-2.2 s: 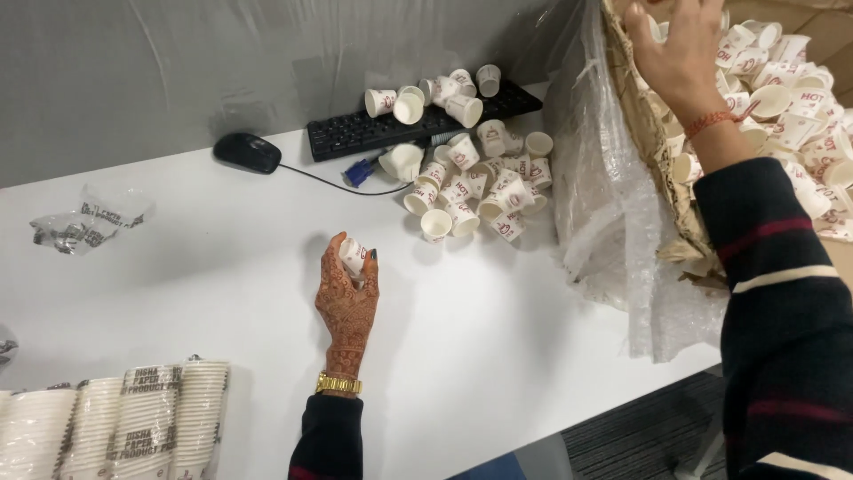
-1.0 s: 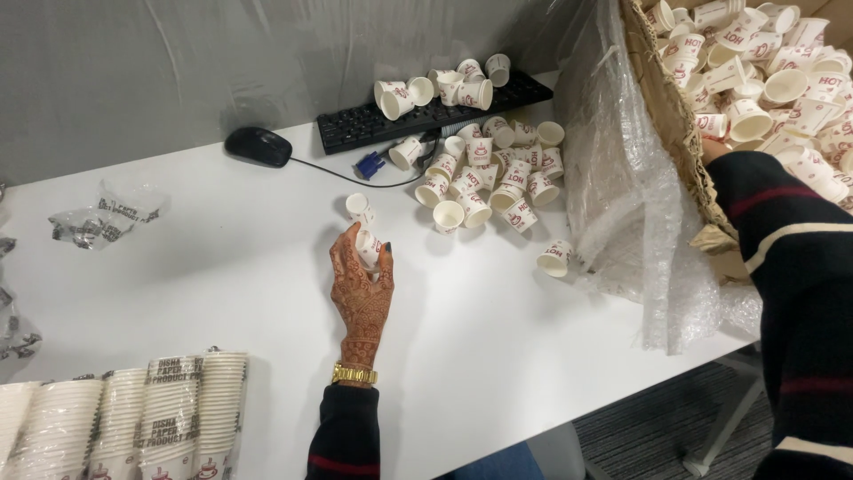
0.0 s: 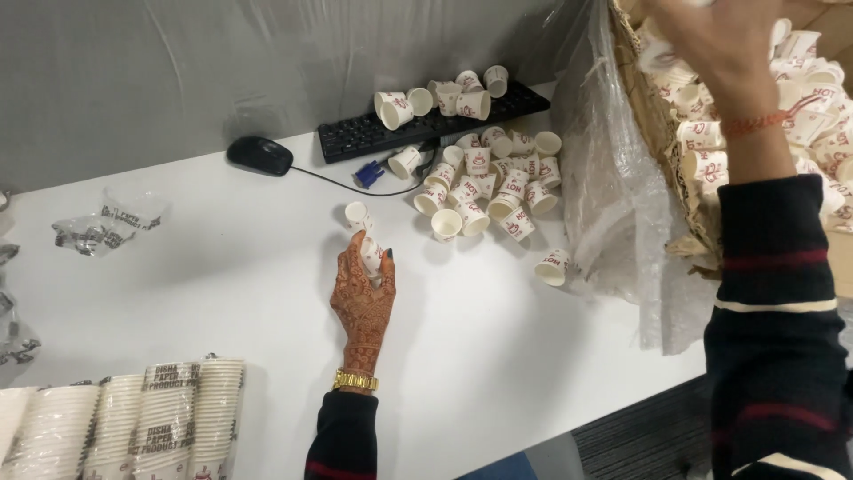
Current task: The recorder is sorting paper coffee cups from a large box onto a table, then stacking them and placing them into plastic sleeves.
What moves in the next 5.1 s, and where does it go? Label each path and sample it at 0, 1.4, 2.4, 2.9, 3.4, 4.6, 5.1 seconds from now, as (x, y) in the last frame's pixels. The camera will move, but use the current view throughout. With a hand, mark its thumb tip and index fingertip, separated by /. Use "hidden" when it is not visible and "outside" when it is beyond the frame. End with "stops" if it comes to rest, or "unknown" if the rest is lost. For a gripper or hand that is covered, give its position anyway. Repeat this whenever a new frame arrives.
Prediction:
white paper cup with red print: (371, 255) (368, 250) (372, 251) (371, 249) (367, 249) (378, 236) (383, 237)
left hand: (387, 254)/(363, 232) (386, 250)/(360, 227) (390, 255)/(363, 232) (388, 251)/(362, 230) (384, 249)/(357, 227) (398, 240)/(366, 214) (402, 242)/(371, 217)
right hand: (625, 21)/outside (667, 129)/(684, 112) (677, 104)/(681, 84) unknown

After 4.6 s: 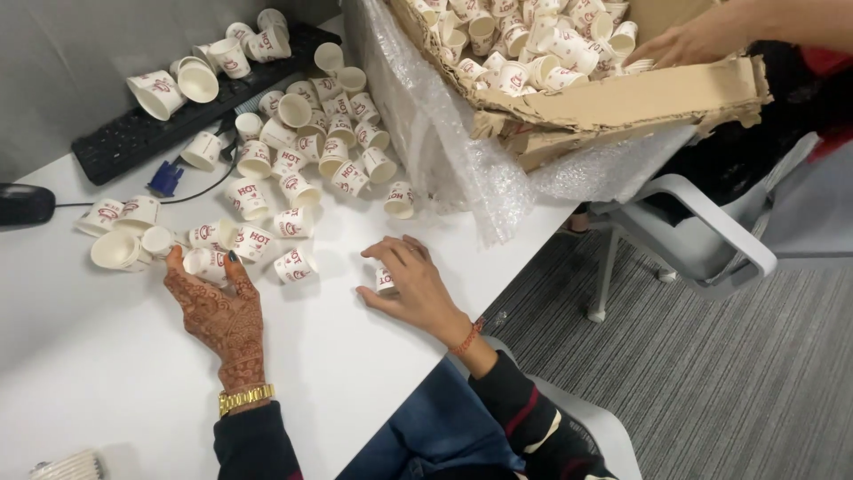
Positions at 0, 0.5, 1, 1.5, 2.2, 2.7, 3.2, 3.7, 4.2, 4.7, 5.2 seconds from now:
white paper cup with red print: (205, 265) (214, 264) (215, 260) (210, 270) (195, 269) (202, 274) (199, 282) (203, 280) (195, 289) stops
white paper cup with red print: (384, 277) (387, 280) (390, 275) (370, 279) (369, 257) (365, 267) (377, 276) (376, 279) (366, 286) stops
left hand: (232, 260)/(177, 248) (240, 260)/(187, 249) (242, 260)/(191, 247) (236, 267)/(183, 255) (224, 266)/(170, 256) (221, 268)/(168, 257) (217, 279)/(169, 272) (223, 273)/(174, 268) (217, 277)/(172, 273) (223, 277)/(182, 269) (216, 277)/(177, 272)
right hand: (359, 293)/(366, 255) (361, 302)/(369, 252) (365, 294)/(379, 261) (363, 305)/(367, 266) (352, 283)/(359, 249) (357, 292)/(340, 267) (363, 307)/(363, 268) (350, 314)/(365, 272) (351, 306)/(362, 275) (354, 308)/(354, 270) (360, 305)/(354, 272)

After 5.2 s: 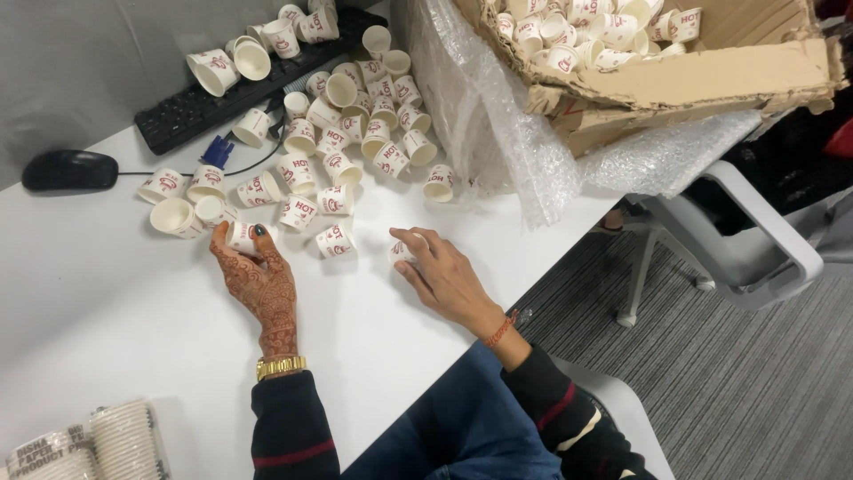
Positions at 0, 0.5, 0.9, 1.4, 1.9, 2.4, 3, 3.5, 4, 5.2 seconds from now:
white paper cup with red print: (244, 237) (231, 238) (229, 250) (186, 279) (197, 279) (194, 278) (208, 280) (235, 264) (223, 286) (270, 295)
white paper cup with red print: (403, 252) (308, 295) (298, 280) (311, 293) (311, 293) (311, 293) hidden hidden hidden hidden
white paper cup with red print: (333, 241) (333, 241) (333, 241) (332, 229) (321, 215) (304, 258) (283, 307) (275, 306) (275, 306) hidden
white paper cup with red print: hidden hidden hidden hidden hidden hidden hidden (242, 260) (249, 240) (270, 240)
left hand: (262, 228)/(227, 221) (232, 228)/(211, 225) (226, 243)/(205, 237) (211, 264)/(168, 269) (225, 272)/(167, 268) (217, 272)/(159, 272) (231, 270)/(187, 272) (250, 269)/(221, 246) (235, 284)/(194, 273) (309, 295)/(250, 280)
right hand: (397, 265)/(394, 232) (310, 313)/(289, 272) (299, 302)/(281, 255) (332, 247)/(313, 219) (317, 236)/(315, 201) (306, 269)/(311, 242) (281, 329)/(267, 277) (268, 252)/(264, 257) (277, 220)/(274, 241) (290, 216)/(280, 235)

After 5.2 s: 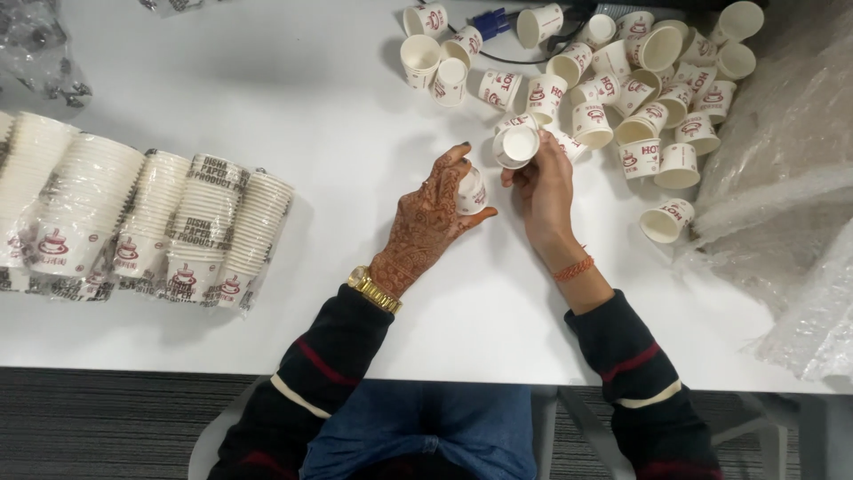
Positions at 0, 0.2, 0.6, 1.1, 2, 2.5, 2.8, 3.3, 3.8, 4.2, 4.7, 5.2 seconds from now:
white paper cup with red print: (516, 144) (522, 144) (504, 172) (471, 189) (482, 200) hidden hidden hidden hidden hidden hidden hidden
white paper cup with red print: (517, 124) (517, 124) (517, 124) (517, 124) (517, 137) (485, 191) (482, 203) (477, 210) (477, 210) hidden hidden hidden
white paper cup with red print: (568, 145) (568, 145) (568, 145) (568, 145) (568, 145) (568, 145) (568, 145) (561, 153) (523, 170) (481, 199) (482, 197) (481, 212)
white paper cup with red print: (592, 124) (592, 124) (592, 124) (592, 124) (592, 124) (592, 124) (592, 124) (592, 124) (592, 124) (592, 124) (592, 124) (553, 137)
left hand: (495, 218)/(468, 165) (500, 229)/(474, 172) (497, 220)/(473, 148) (495, 210)/(461, 140) (506, 224)/(478, 156) (497, 220)/(468, 142) (494, 222)/(470, 138) (513, 231)/(480, 154) (490, 202)/(474, 158) (471, 190)/(470, 154) (468, 185)/(470, 161) (453, 166)/(464, 160)
right hand: (544, 133)/(516, 142) (547, 134)/(521, 133) (523, 147)/(508, 154) (490, 166)/(479, 168) (501, 155)/(526, 119) (488, 191)/(508, 173) (473, 211)/(486, 193) (548, 153)/(563, 137) (537, 170)/(542, 154) (468, 211)/(493, 184) (482, 204)/(499, 189) (555, 147)/(571, 126)

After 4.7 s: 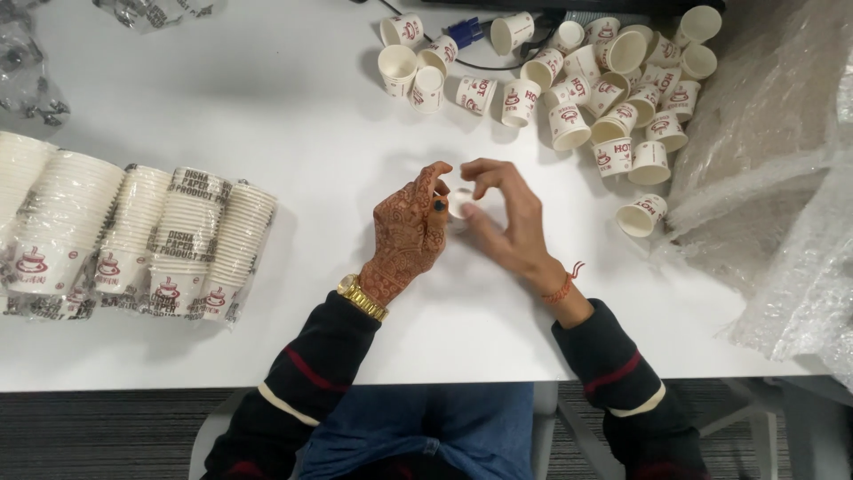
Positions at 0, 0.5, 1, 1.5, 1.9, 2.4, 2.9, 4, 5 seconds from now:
white paper cup with red print: (568, 127) (528, 141) (472, 172) (508, 155) (492, 163) (473, 203) (474, 200) (474, 200) hidden
white paper cup with red print: hidden hidden (449, 171) (489, 216) (479, 207) hidden hidden hidden hidden
white paper cup with red print: (613, 157) (613, 157) (613, 157) (613, 157) (613, 157) (613, 157) hidden (563, 163) (554, 169)
white paper cup with red print: (649, 161) (649, 161) (649, 161) (649, 161) (649, 161) (649, 161) hidden (623, 144) (604, 154)
white paper cup with red print: (640, 215) (640, 215) (640, 215) (640, 215) (640, 215) (640, 215) hidden (557, 214) (476, 186)
left hand: (445, 192)/(447, 167) (431, 173)/(442, 167) (444, 170)/(438, 147) (503, 237)/(502, 199) (495, 232)/(465, 160) (480, 237)/(456, 162) (490, 224)/(472, 173) (510, 251)/(497, 194) (473, 215)/(502, 198)
right hand: (461, 210)/(476, 194) (530, 150)/(545, 129) (488, 169)/(480, 150) (536, 149)/(515, 141) (502, 178)/(495, 133) (465, 227)/(465, 186) (588, 158)/(637, 117) (637, 148)/(586, 146) (642, 156)/(579, 150)

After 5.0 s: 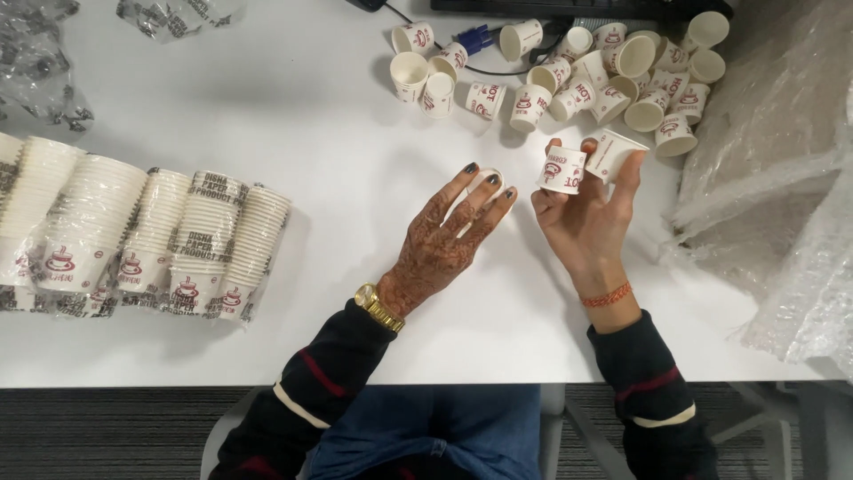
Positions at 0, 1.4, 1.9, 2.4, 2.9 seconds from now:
white paper cup with red print: (562, 169) (530, 179) (488, 194) stops
white paper cup with red print: (613, 155) (583, 172) (529, 191) (532, 178) (536, 178)
left hand: (482, 216)/(511, 198) (491, 217)/(488, 184) (493, 219)/(481, 164) (489, 220)/(482, 176) (491, 220)/(480, 178)
right hand: (651, 157)/(587, 152) (599, 180)/(555, 157) (524, 220)/(495, 176) (510, 204)/(522, 139) (526, 188)/(543, 155)

